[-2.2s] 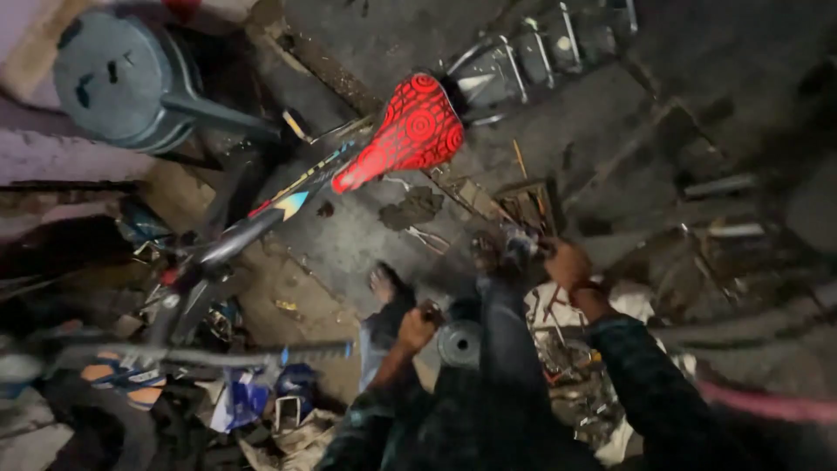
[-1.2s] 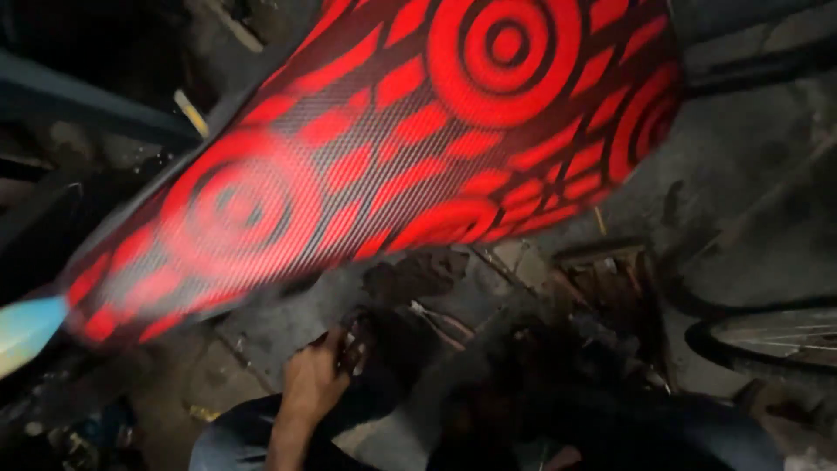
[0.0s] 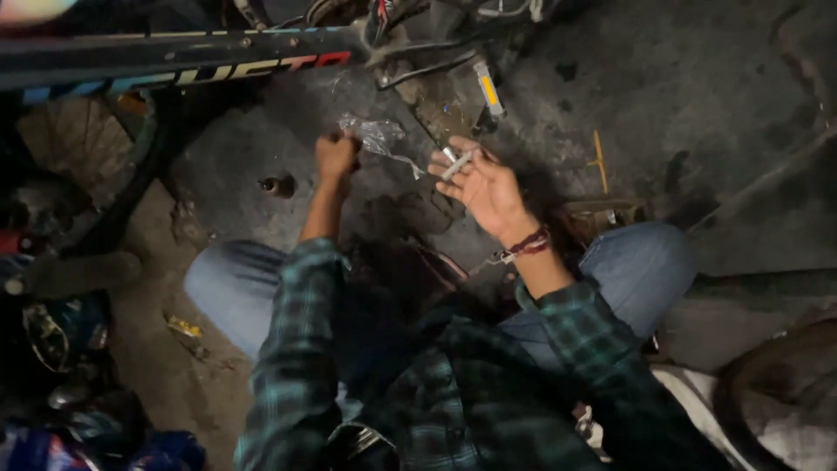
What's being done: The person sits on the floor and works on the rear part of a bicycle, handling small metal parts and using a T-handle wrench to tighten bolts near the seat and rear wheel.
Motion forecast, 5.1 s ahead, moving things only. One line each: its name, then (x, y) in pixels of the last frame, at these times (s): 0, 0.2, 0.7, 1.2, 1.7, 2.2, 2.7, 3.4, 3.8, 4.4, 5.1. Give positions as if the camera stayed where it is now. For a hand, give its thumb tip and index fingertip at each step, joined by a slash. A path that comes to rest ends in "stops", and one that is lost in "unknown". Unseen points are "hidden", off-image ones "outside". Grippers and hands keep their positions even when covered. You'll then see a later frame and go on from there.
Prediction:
grey brake pad with threaded stud: (456, 165) (448, 161) (442, 164) (444, 171) (442, 169) (439, 171) (435, 176) (437, 176) (436, 175) stops
left hand: (348, 135)/(346, 139) (359, 172)/(357, 178) (370, 151)/(384, 129) (426, 167)/(425, 160) (429, 165)/(428, 160) (419, 167)/(422, 162) (418, 167)/(421, 164) (419, 160)/(407, 176) (418, 156)/(411, 185) (406, 155)/(416, 164) (422, 178)/(428, 171)
right hand: (476, 150)/(453, 141) (457, 158)/(441, 141) (442, 162)/(432, 131) (443, 175)/(440, 155) (443, 174)/(439, 152) (439, 178)/(435, 153) (437, 178)/(433, 153) (439, 178)/(436, 151) (434, 182)/(432, 152) stops

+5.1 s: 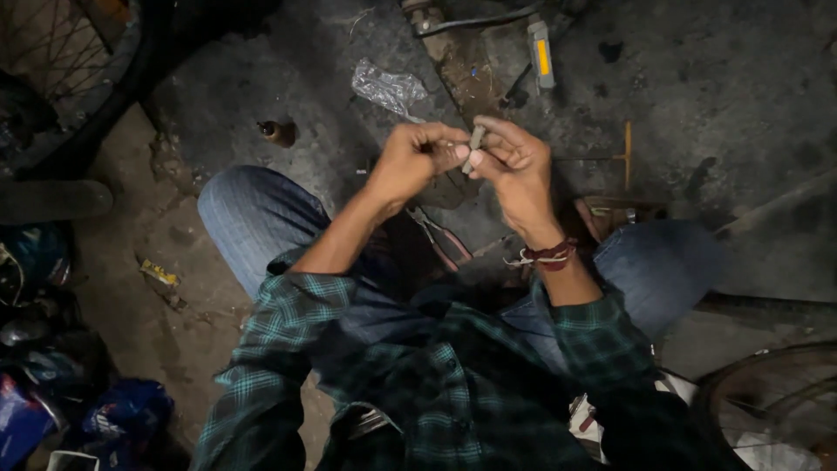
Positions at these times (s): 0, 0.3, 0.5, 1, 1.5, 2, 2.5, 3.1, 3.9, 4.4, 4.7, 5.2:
grey brake pad with threaded stud: (473, 147) (476, 147) (487, 141) (496, 138) (493, 152) (490, 167) (490, 157) (487, 165) (506, 134) (511, 128) (500, 133) (484, 139)
small metal nut and washers: hidden hidden hidden (435, 135) (438, 148) (447, 159) (432, 171) (440, 160) (442, 150) (453, 139) (456, 138) (459, 141)
left hand: (465, 148)/(471, 141) (459, 145)/(458, 140) (448, 129)/(454, 132) (440, 142)/(454, 114) (431, 117)/(456, 113) (433, 117)/(463, 135) (455, 142)/(462, 142) (432, 122)/(458, 134) (436, 139)/(461, 125) (451, 140)/(463, 125) (450, 135)/(460, 136) (452, 136)/(461, 134)
right hand: (472, 154)/(476, 121) (477, 152)/(478, 121) (488, 147)/(491, 117) (503, 135)/(497, 107) (490, 136)/(501, 138) (466, 161)/(465, 147) (462, 152)/(463, 150) (459, 156)/(456, 148) (503, 141)/(510, 104) (502, 136)/(515, 99) (494, 142)/(499, 104) (477, 151)/(481, 119)

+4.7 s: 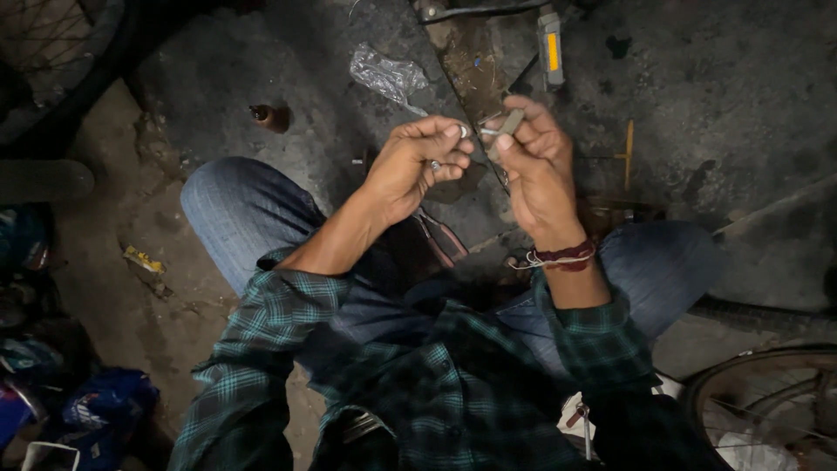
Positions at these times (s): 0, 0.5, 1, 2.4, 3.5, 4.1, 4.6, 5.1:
grey brake pad with threaded stud: (506, 130) (490, 135) (491, 132) (487, 136) (489, 132) (482, 137) (483, 140) (476, 140)
small metal nut and washers: (460, 133) (463, 137) (432, 142) (428, 155) hidden hidden hidden hidden
left hand: (454, 130)/(464, 131) (456, 130)/(465, 129) (416, 93)/(454, 107) (440, 114)/(458, 104) (460, 141)/(464, 130) (463, 144)/(468, 134) (466, 153)/(472, 129) (459, 139)/(467, 145)
right hand: (500, 139)/(506, 99) (482, 148)/(487, 114) (491, 139)/(494, 108) (490, 139)/(494, 101) (486, 142)/(495, 111) (486, 140)/(490, 115) (493, 135)/(487, 117) (488, 134)/(482, 123)

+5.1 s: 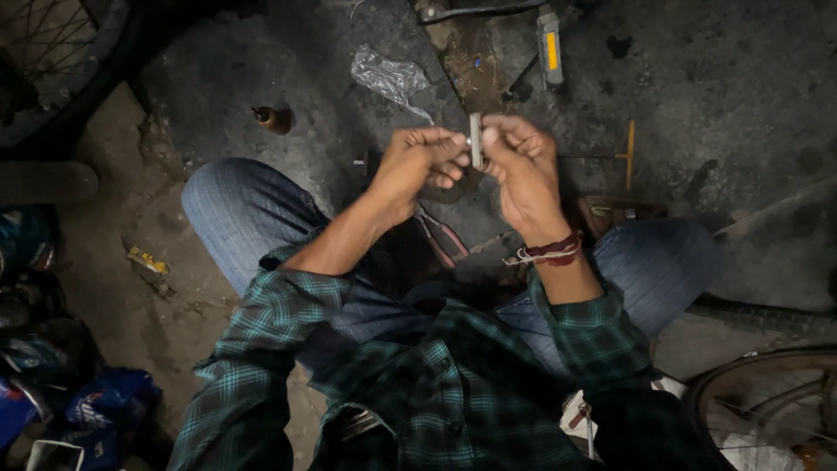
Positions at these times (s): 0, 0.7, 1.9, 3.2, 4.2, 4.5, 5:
grey brake pad with threaded stud: (476, 140) (462, 117) (504, 145) (558, 186) hidden hidden hidden
left hand: (459, 139)/(467, 145) (440, 117)/(462, 130) (491, 137)/(491, 162) (557, 178)/(564, 170) (620, 39)/outside (655, 2)/outside (620, 28)/outside
right hand: (488, 133)/(482, 122) (462, 152)/(446, 154) (503, 184)/(520, 156) (575, 196)/(566, 188) outside outside outside

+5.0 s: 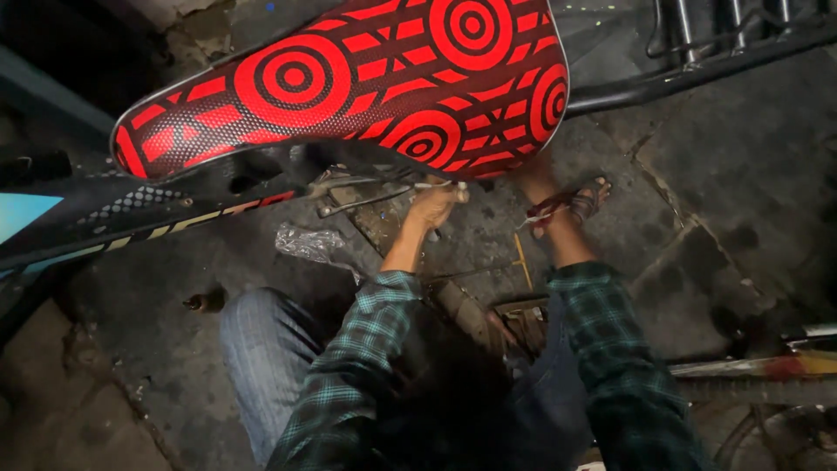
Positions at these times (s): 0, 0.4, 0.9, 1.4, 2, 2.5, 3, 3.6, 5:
left hand: (467, 195)/(462, 163) (467, 187)/(464, 163) (459, 164)/(461, 151) (467, 163)/(466, 145) (469, 199)/(442, 170) (438, 167)/(410, 154) (444, 174)/(398, 145) (436, 171)/(385, 135) (434, 158)/(399, 137)
right hand: (497, 145)/(509, 121) (507, 139)/(513, 120) (503, 132)/(512, 118) (491, 125)/(495, 114) (475, 138)/(480, 129) (472, 136)/(477, 136) (467, 125)/(477, 118) (468, 138)/(463, 122) (475, 132)/(460, 124)

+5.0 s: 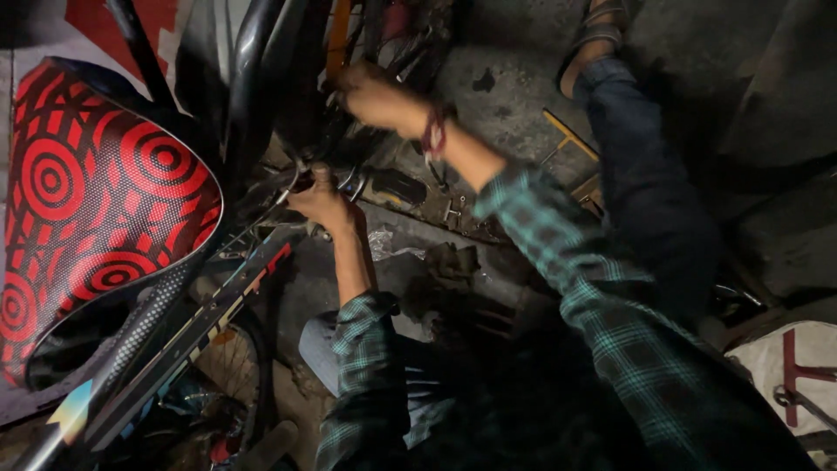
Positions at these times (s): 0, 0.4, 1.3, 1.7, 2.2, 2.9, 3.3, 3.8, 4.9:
small metal nut and washers: hidden hidden (442, 198) (475, 198) (449, 197) (427, 207) (425, 210) (429, 209) (375, 139)
left hand: (319, 160)/(300, 156) (322, 154)/(319, 169) (337, 146)/(330, 159) (337, 150)/(334, 162) (332, 158)/(324, 161) (328, 153)/(318, 159) (337, 145)/(343, 173) (334, 145)/(330, 161) (333, 149)/(314, 152)
right hand: (348, 98)/(332, 102) (474, 180)/(472, 173) (456, 174)/(432, 176) (474, 187)/(473, 173) (449, 203)/(442, 183) (428, 216)/(420, 191) (430, 218)/(420, 198) (429, 210)/(424, 207) (361, 113)/(363, 111)

